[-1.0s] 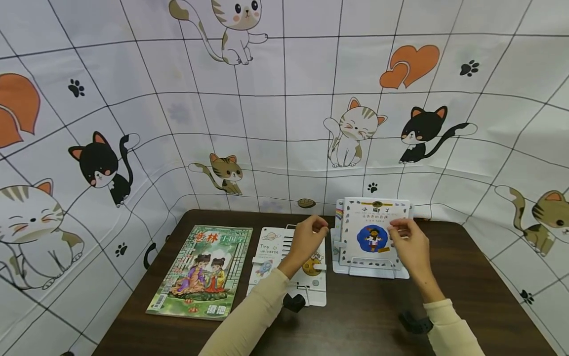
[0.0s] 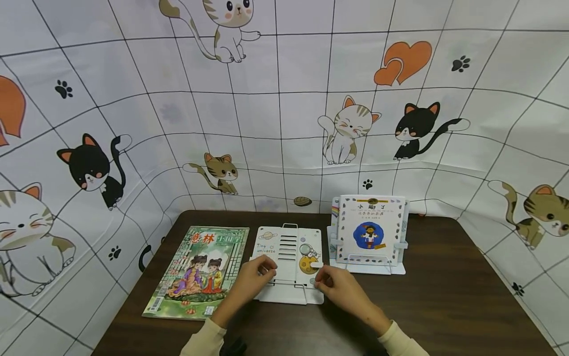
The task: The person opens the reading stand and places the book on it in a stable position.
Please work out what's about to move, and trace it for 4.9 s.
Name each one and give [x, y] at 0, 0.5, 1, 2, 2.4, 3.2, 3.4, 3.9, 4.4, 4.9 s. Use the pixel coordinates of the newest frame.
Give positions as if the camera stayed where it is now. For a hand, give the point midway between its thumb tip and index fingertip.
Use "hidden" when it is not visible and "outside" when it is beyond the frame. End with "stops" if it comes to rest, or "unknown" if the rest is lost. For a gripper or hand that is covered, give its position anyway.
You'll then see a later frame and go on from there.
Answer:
white folding reading stand with space cartoons: [287, 263] [287, 263] [287, 263] [287, 264] [287, 263] [286, 263] [287, 262] [285, 257] [284, 256] [280, 253]
left hand: [273, 269] [266, 289] [261, 296] [261, 298] [257, 290] [250, 252] [250, 252] [248, 247] [250, 245] [247, 236]
right hand: [311, 282] [306, 294] [301, 298] [304, 298] [310, 283] [314, 262] [313, 262] [316, 256] [315, 249] [311, 255]

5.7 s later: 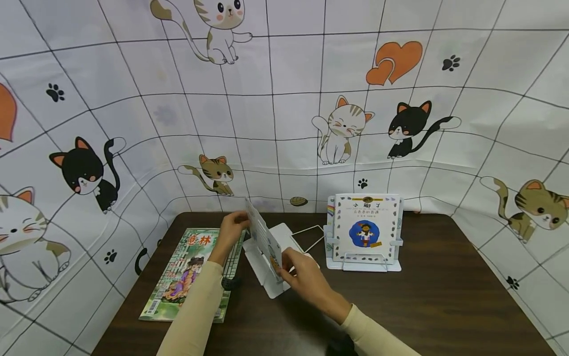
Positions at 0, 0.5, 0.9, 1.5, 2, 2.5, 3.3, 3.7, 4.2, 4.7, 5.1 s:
white folding reading stand with space cartoons: [266, 252] [261, 251] [261, 249] [260, 248] [261, 246] [261, 249] [258, 248] [258, 248] [258, 246] [265, 241] [272, 236]
left hand: [248, 217] [251, 208] [253, 207] [251, 226] [259, 235] [259, 235] [253, 235] [253, 236] [250, 235] [246, 231] [245, 222]
right hand: [276, 267] [259, 264] [257, 262] [255, 260] [258, 260] [298, 251] [303, 248] [302, 236] [299, 235] [292, 242] [288, 243]

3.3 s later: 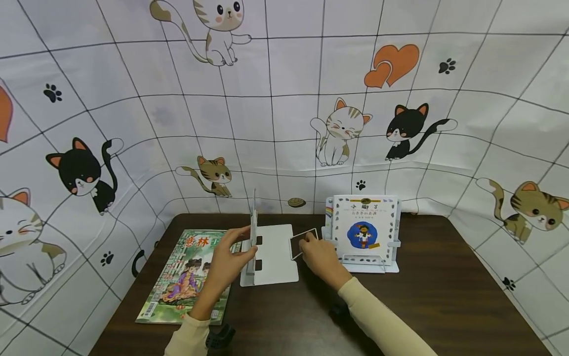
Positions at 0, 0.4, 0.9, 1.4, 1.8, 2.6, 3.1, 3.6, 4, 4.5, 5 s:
white folding reading stand with space cartoons: [256, 249] [256, 249] [256, 247] [263, 242] [271, 237] [279, 237] [279, 237] [280, 240] [280, 243] stops
left hand: [252, 237] [251, 237] [248, 237] [245, 232] [243, 223] [245, 215] [244, 216] [245, 219] [246, 225] [246, 228] [240, 227]
right hand: [301, 250] [301, 237] [297, 236] [291, 243] [287, 244] [273, 246] [281, 255] [286, 257] [286, 257] [287, 256] [315, 232]

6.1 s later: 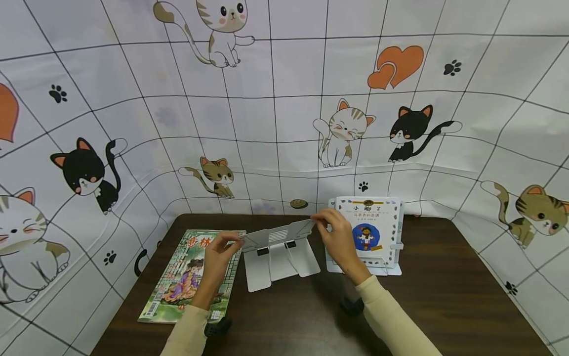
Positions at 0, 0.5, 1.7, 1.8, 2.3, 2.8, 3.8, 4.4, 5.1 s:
white folding reading stand with space cartoons: [279, 246] [277, 252] [282, 256] [281, 256] [281, 256] [281, 256] [278, 250] [280, 238] [281, 234]
left hand: [239, 240] [249, 259] [271, 241] [267, 233] [269, 214] [277, 214] [258, 211] [250, 215] [249, 217]
right hand: [310, 218] [304, 208] [293, 210] [296, 218] [297, 258] [291, 274] [300, 252] [311, 222] [311, 214]

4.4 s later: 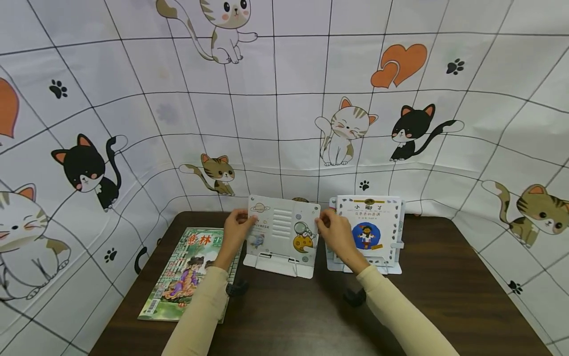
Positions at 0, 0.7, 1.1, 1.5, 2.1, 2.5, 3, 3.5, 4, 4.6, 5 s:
green illustrated magazine: [195, 272] [195, 272] [195, 272] [195, 272] [195, 272] [195, 272] [197, 272] [203, 270] [200, 267] [195, 265] [205, 251]
left hand: [251, 214] [250, 216] [249, 216] [236, 225] [209, 238] [187, 252] [173, 254] [171, 255] [162, 249] [157, 247] [165, 235]
right hand: [313, 221] [312, 213] [312, 216] [291, 242] [256, 265] [239, 269] [233, 271] [236, 270] [235, 266] [230, 265] [241, 247]

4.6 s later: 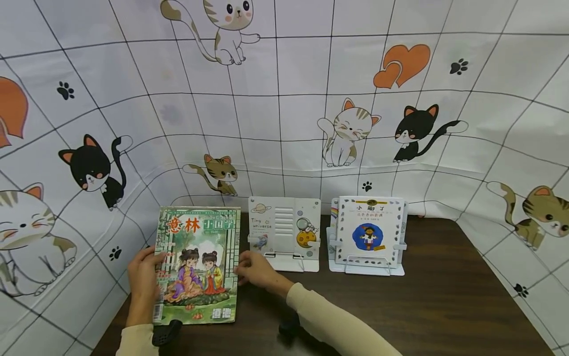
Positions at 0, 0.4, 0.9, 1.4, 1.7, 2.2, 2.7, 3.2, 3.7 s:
green illustrated magazine: [197, 264] [207, 250] [236, 222] [261, 204] [274, 195] [282, 194] [281, 199] [282, 206] [282, 214]
left hand: [160, 246] [169, 234] [195, 219] [220, 204] [233, 196] [245, 194] [244, 199] [246, 203] [247, 209]
right hand: [232, 264] [244, 247] [273, 224] [298, 207] [309, 201] [316, 201] [314, 202] [313, 210] [313, 218]

